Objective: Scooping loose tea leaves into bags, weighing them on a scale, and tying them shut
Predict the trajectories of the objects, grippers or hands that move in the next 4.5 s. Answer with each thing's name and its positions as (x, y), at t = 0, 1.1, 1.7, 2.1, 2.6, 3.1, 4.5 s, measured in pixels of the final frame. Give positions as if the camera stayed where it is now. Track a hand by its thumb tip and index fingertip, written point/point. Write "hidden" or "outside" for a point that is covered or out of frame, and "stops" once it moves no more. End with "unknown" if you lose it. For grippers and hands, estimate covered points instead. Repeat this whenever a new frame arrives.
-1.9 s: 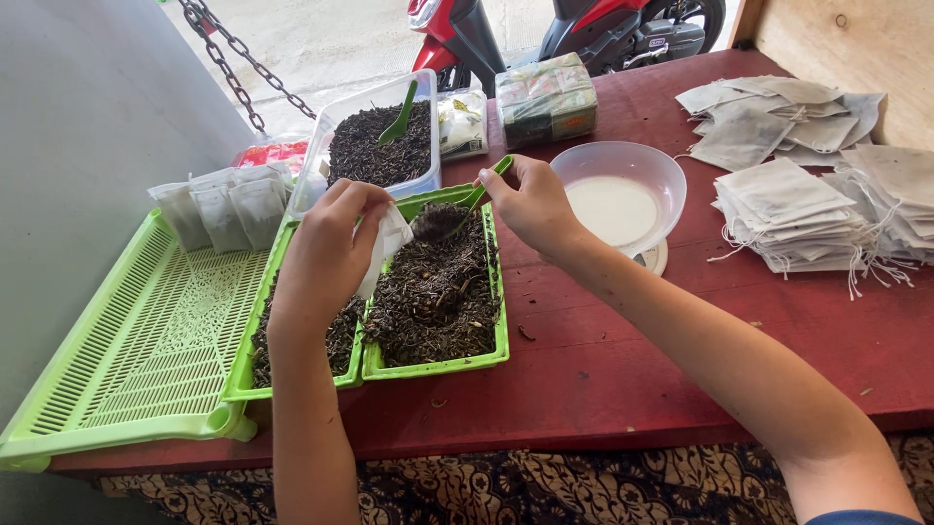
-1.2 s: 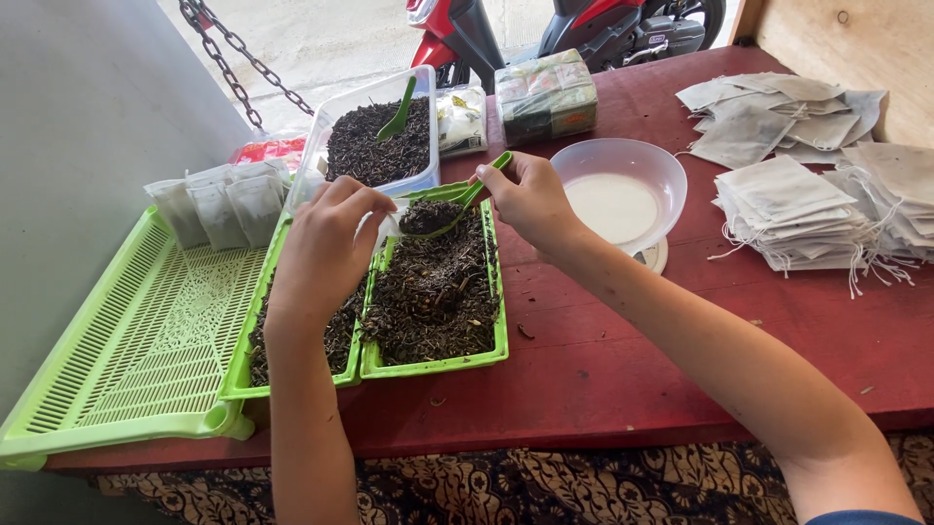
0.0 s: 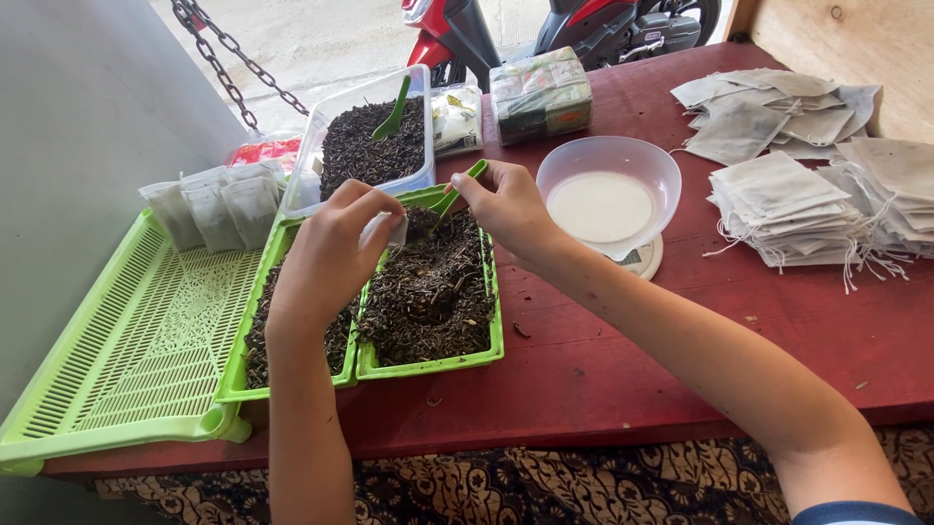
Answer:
green plastic spoon: (444, 201) (443, 212) (442, 214) (438, 211) (439, 208) (431, 197) (389, 183)
white drawstring tea bag: (385, 233) (394, 250) (401, 250) (400, 251) (401, 259) (396, 254) (413, 254)
right hand: (451, 174)/(449, 190) (444, 186)/(442, 199) (445, 193)/(442, 201) (432, 197)/(433, 202) (424, 204)/(428, 205) (431, 208)/(431, 197) (374, 175)/(377, 169)

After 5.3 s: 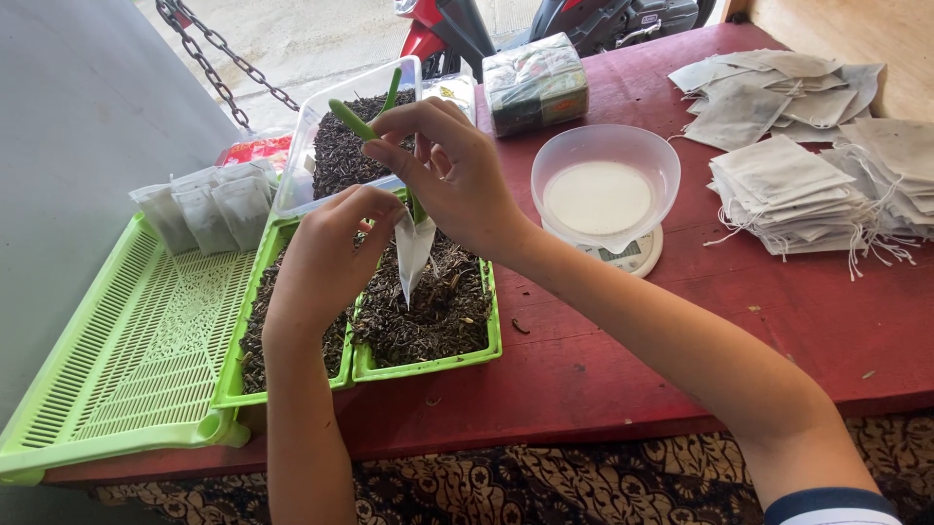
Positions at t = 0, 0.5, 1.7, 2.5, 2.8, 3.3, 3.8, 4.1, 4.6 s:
green plastic spoon: (382, 153) (394, 164) (435, 183) (440, 215) (441, 222) (447, 212) (446, 205) (451, 204) (449, 183)
white drawstring tea bag: (413, 252) (399, 239) (370, 232) (370, 226) (370, 226) (356, 225) (349, 231) (361, 249) (367, 257)
left hand: (397, 214)/(401, 209) (381, 201)/(379, 201) (341, 194)/(335, 193) (338, 190)/(333, 193) (338, 192)/(332, 194) (328, 185)/(328, 184) (323, 190)/(327, 188) (347, 207)/(352, 202) (363, 213)/(366, 210)
right hand: (371, 144)/(374, 127) (386, 150)/(379, 132) (447, 161)/(448, 153) (445, 218)/(446, 209) (443, 224)/(442, 215) (455, 202)/(455, 207) (457, 195)/(453, 198) (459, 194)/(459, 198) (469, 160)/(470, 167)

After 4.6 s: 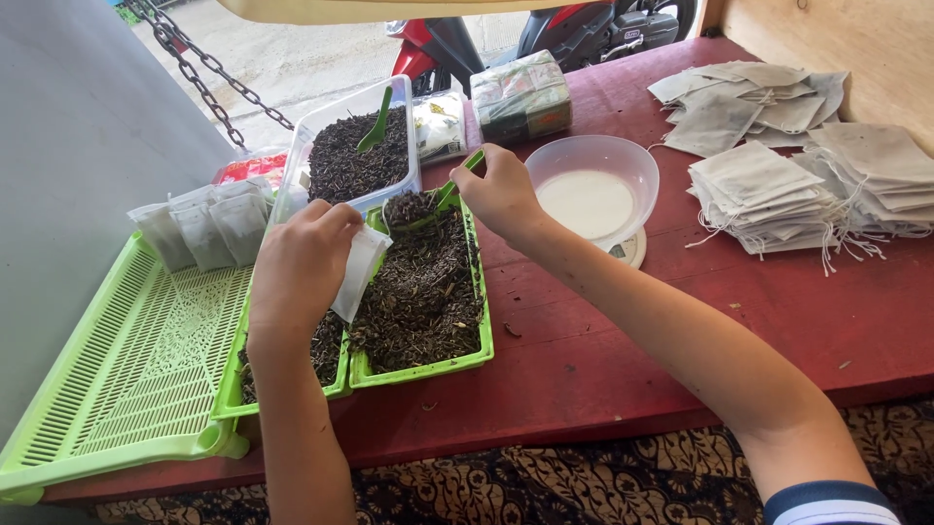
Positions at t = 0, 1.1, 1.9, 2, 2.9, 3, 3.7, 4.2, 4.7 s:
green plastic spoon: (438, 197) (448, 178) (427, 224) (426, 226) (424, 219) (428, 220) (430, 203) (422, 218) (428, 220)
white drawstring tea bag: (359, 270) (367, 276) (368, 283) (367, 281) (372, 283) (378, 284) (378, 273) (365, 281) (373, 282)
left hand: (355, 227)/(358, 224) (365, 247)/(362, 244) (382, 248)/(384, 240) (381, 247)/(384, 240) (380, 237)/(379, 234) (386, 240)/(381, 235) (375, 230)/(375, 225) (374, 235)/(371, 231) (390, 296)/(383, 222)
right hand: (456, 174)/(458, 181) (469, 162)/(470, 167) (442, 199)/(442, 204) (440, 200)/(441, 206) (437, 192)/(432, 194) (444, 191)/(440, 195) (446, 175)/(440, 174) (438, 194)/(436, 196) (450, 195)/(445, 199)

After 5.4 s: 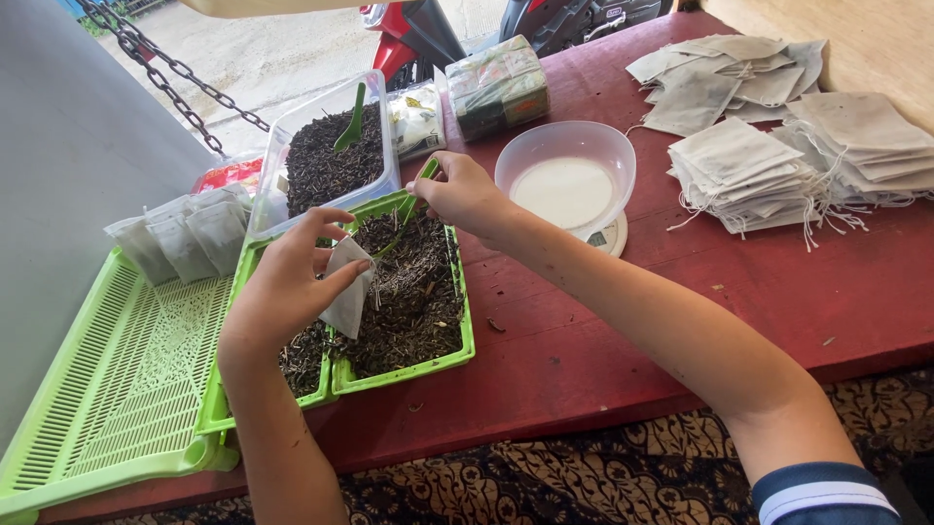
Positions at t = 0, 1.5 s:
left hand: (364, 268)/(355, 216) (385, 279)/(357, 203)
right hand: (421, 186)/(418, 190) (392, 210)/(403, 215)

